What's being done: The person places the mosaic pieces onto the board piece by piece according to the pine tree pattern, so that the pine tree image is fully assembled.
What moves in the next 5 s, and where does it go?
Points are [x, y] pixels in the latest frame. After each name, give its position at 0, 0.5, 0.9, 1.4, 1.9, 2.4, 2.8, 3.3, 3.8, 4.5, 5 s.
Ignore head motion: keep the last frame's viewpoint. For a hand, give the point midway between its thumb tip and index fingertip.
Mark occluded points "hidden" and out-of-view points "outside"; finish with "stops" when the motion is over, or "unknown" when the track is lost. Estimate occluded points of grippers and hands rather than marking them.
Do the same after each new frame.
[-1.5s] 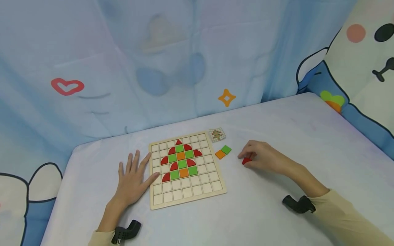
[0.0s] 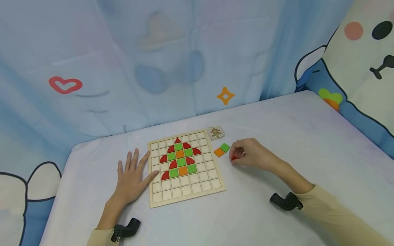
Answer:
red quarter-circle mosaic piece: [235, 158] [208, 162] [204, 162] [201, 166] stops
green square mosaic piece: [225, 148] [225, 148] [225, 148] [225, 148] [225, 148] [225, 148] [225, 148] [225, 148] [224, 147] [225, 147] [199, 159]
right hand: [242, 161] [216, 164] [212, 165] [209, 166] [208, 165] [208, 165] [208, 165] [225, 146] [233, 147] [235, 147] [211, 159]

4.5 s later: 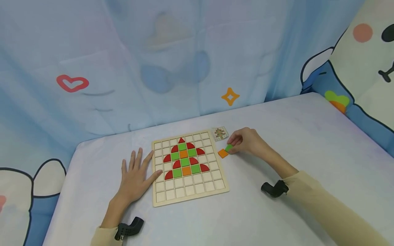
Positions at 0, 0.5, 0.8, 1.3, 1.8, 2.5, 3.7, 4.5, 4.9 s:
green square mosaic piece: [229, 148] [204, 159] [190, 175] [187, 181] stops
right hand: [239, 148] [214, 160] [198, 173] [195, 178] [195, 177] [195, 179] [199, 174] [230, 154] [232, 153]

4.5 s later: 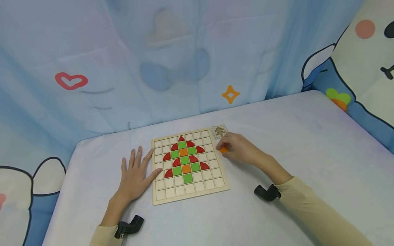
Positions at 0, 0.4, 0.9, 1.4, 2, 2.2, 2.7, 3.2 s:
orange square mosaic piece: [224, 150] [225, 150] [229, 151] [227, 151] [191, 176] [188, 184] [190, 190] [190, 190]
right hand: [231, 152] [232, 152] [236, 153] [234, 151] [199, 176] [196, 182] [197, 186] [199, 186]

